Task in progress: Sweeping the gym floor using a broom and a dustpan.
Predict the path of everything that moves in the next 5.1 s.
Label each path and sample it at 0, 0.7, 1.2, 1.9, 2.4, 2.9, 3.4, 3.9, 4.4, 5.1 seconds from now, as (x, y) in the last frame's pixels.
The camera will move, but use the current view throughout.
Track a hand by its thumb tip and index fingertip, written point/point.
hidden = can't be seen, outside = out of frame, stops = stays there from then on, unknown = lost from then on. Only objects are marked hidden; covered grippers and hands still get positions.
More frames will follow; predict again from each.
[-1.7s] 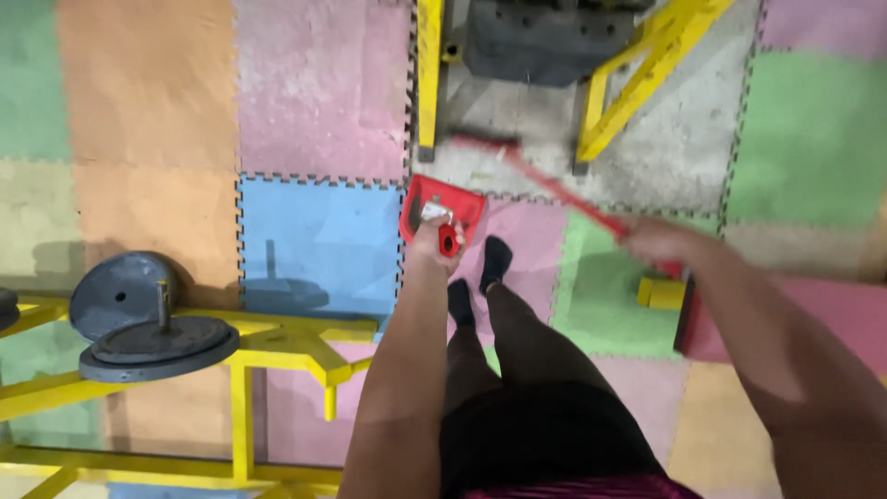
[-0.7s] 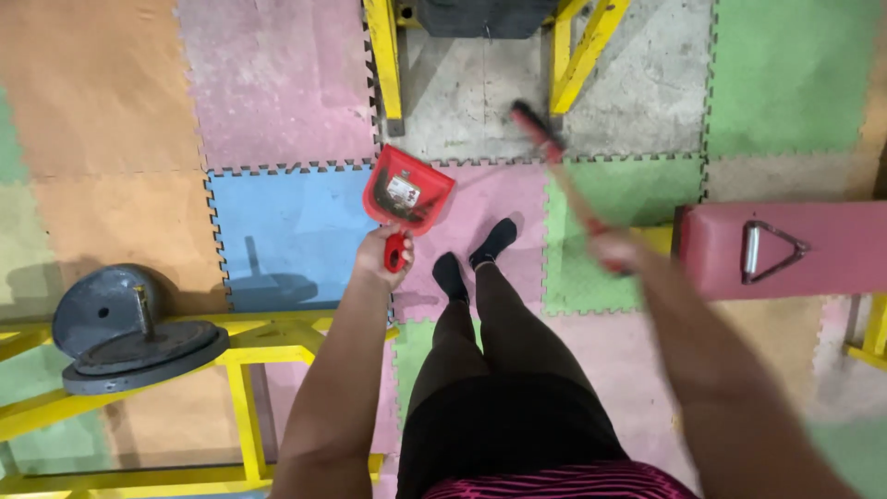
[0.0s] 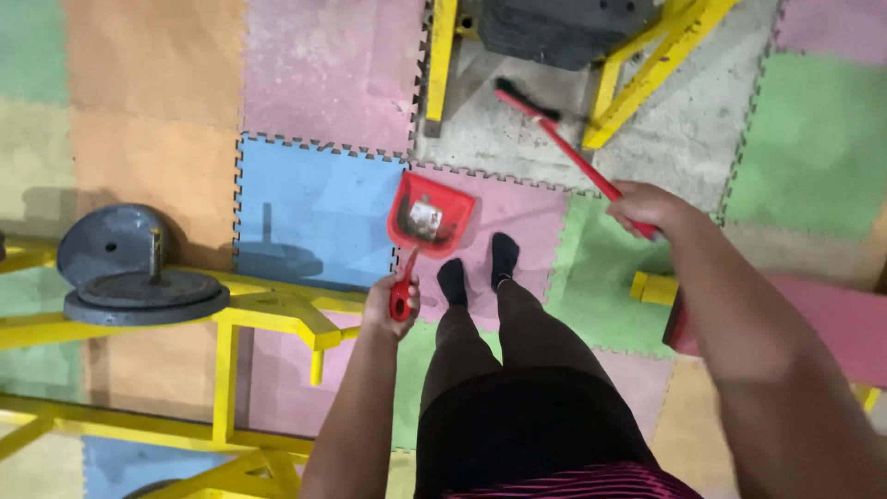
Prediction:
red long-handled dustpan: (428, 219) (460, 230) (633, 228) (775, 174) (794, 166) outside outside outside outside outside
red broom with black bristles: (578, 159) (551, 271) (768, 306) outside (798, 243) outside outside outside outside outside
left hand: (400, 270)/(407, 273) (431, 275)/(436, 276) (567, 254)/(565, 261) (734, 185)/(734, 183) (780, 165)/(778, 170) outside/(883, 134) outside outside outside outside
right hand: (609, 212)/(601, 201) (604, 340)/(589, 315) (783, 382)/(775, 362) (878, 287)/(872, 282) (797, 300)/(785, 281) outside (840, 247)/(840, 253) outside outside outside

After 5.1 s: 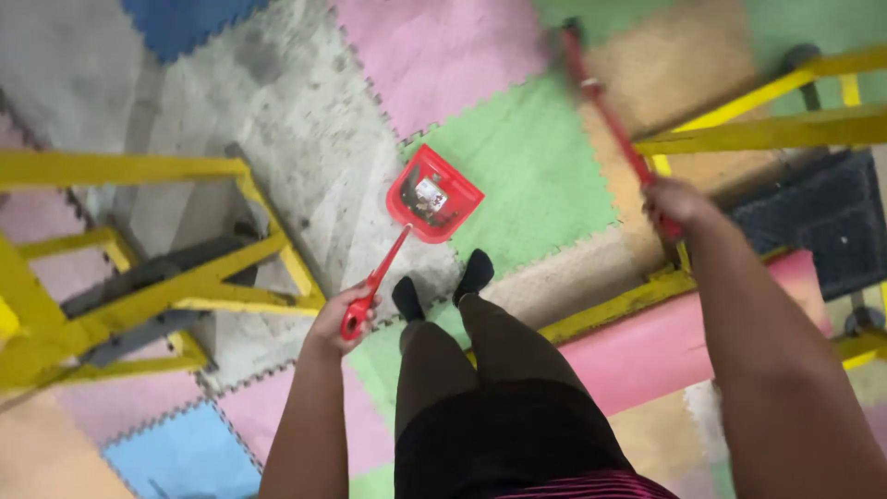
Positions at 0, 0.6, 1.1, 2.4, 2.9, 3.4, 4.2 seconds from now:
red long-handled dustpan: (431, 198) (374, 248) (353, 264) (190, 25) outside outside outside
red broom with black bristles: (619, 137) (448, 269) (459, 248) outside outside outside outside
left hand: (368, 286)/(374, 283) (346, 304)/(352, 306) (337, 320)/(343, 323) (228, 106)/(235, 108) outside outside outside
right hand: (643, 189)/(641, 191) (490, 316)/(483, 289) (475, 306)/(483, 282) outside outside outside outside

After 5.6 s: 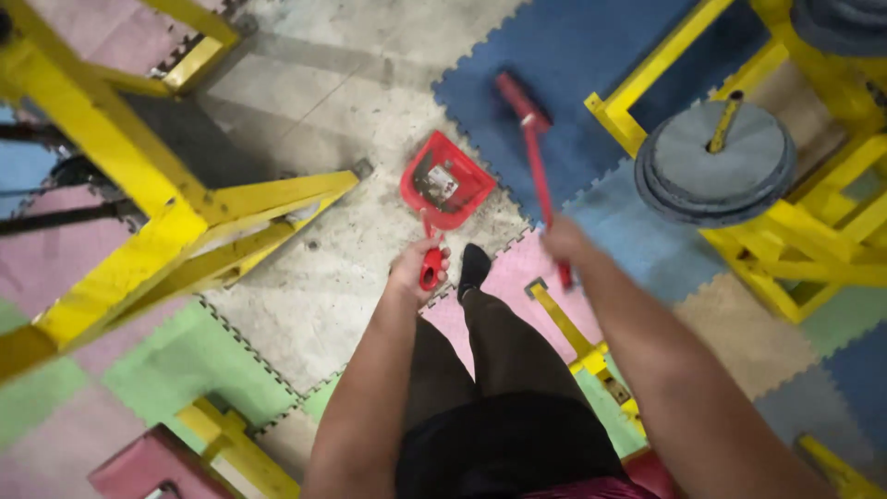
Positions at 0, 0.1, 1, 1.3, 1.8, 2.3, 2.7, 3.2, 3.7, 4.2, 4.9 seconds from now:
red long-handled dustpan: (445, 184) (441, 192) (332, 372) (296, 426) (303, 454) (282, 432) (258, 427) (274, 418) (261, 416) (180, 446) (222, 379)
red broom with black bristles: (539, 175) (513, 220) (400, 380) (308, 445) (284, 430) (262, 436) (262, 377) (336, 372) (369, 343) (332, 451) (325, 470)
left hand: (434, 239)/(440, 244) (434, 244)/(436, 251) outside outside outside outside outside (268, 481)/(250, 470) (187, 485)/(180, 477) (165, 471)/(151, 463) outside
right hand: (546, 235)/(547, 225) (536, 269)/(534, 246) (448, 411)/(447, 408) (339, 453)/(342, 452) (318, 425)/(327, 428) (297, 439)/(303, 442) (293, 370)/(302, 372) (376, 385)/(375, 385) (399, 357)/(405, 364) (365, 468)/(361, 460) (358, 483)/(358, 482)

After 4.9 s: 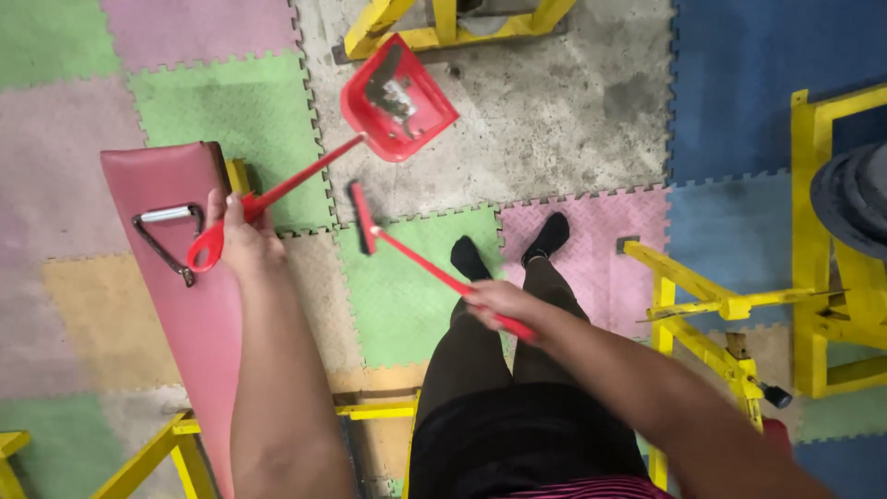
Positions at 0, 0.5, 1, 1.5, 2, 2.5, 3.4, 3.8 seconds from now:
red long-handled dustpan: (394, 104) (379, 115) (327, 172) (405, 138) (499, 86) (556, 81) (641, 77) (684, 53)
red broom with black bristles: (434, 270) (553, 215) (404, 162) (602, 158) (556, 264) (719, 97) (729, 159) (766, 105)
left hand: (230, 200)/(213, 193) (202, 228)/(186, 221) (197, 250)/(185, 246) (263, 196)/(250, 189) (322, 153)/(305, 144) (388, 121)/(368, 111) (521, 87)/(506, 76) (596, 56)/(584, 44)
right hand: (469, 300)/(463, 301) (586, 250)/(578, 247) (436, 189)/(432, 189) (624, 201)/(621, 200) (584, 291)/(577, 289) (726, 150)/(718, 150) (753, 202)/(745, 206) (776, 161)/(764, 159)

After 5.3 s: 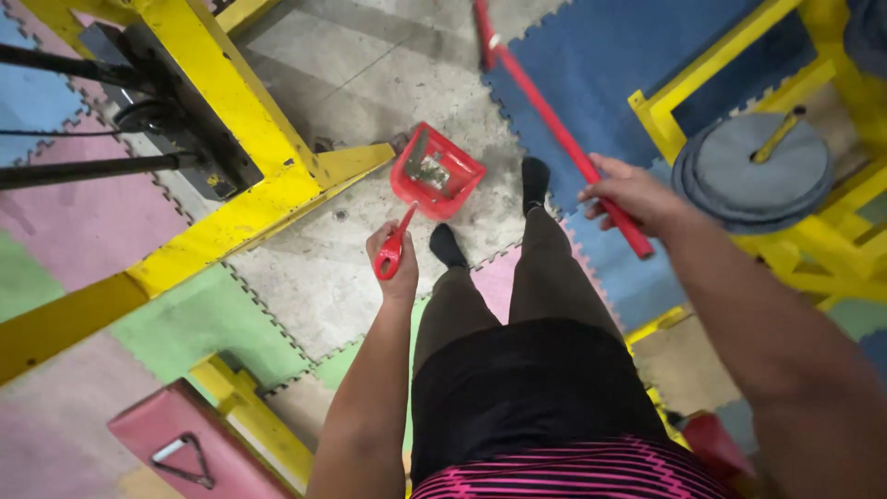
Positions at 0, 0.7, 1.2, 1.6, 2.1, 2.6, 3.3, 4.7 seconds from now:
red long-handled dustpan: (434, 173) (439, 155) (430, 168) (433, 176) (429, 193) (425, 222) (446, 133) outside
red broom with black bristles: (554, 125) outside (544, 143) (519, 119) (567, 104) (497, 166) outside outside
left hand: (403, 235)/(390, 227) (439, 207)/(426, 205) (439, 206)/(425, 200) (437, 216)/(422, 210) (419, 277)/(405, 274) (438, 265)/(422, 266) (418, 184)/(411, 183) outside
right hand: (589, 188)/(588, 159) (594, 42)/(593, 34) (620, 158)/(602, 134) (561, 163)/(551, 137) (659, 128)/(649, 110) (549, 208)/(540, 184) (627, 28)/(619, 29) outside

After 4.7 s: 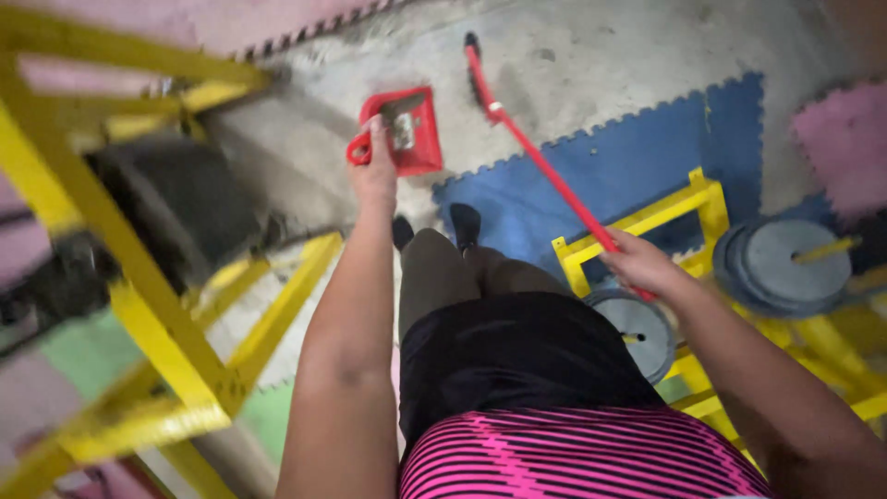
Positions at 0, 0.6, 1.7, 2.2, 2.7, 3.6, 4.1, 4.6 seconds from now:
red long-handled dustpan: (399, 133) (521, 35) (598, 172) (589, 184) (631, 130) (659, 71) (735, 80) (757, 81)
red broom with black bristles: (552, 175) (606, 223) (525, 324) (557, 267) (585, 217) (605, 161) (644, 231) (685, 179)
left hand: (379, 123)/(383, 118) (466, 17)/(463, 22) (584, 124)/(577, 125) (586, 125)/(579, 122) (620, 50)/(611, 51) outside (736, 2)/(718, 7) outside
right hand: (602, 257)/(596, 231) (573, 266)/(571, 274) (479, 329)/(477, 333) (485, 326)/(506, 321) (535, 257)/(546, 249) (554, 211)/(560, 212) (611, 249)/(606, 247) (657, 211)/(654, 207)

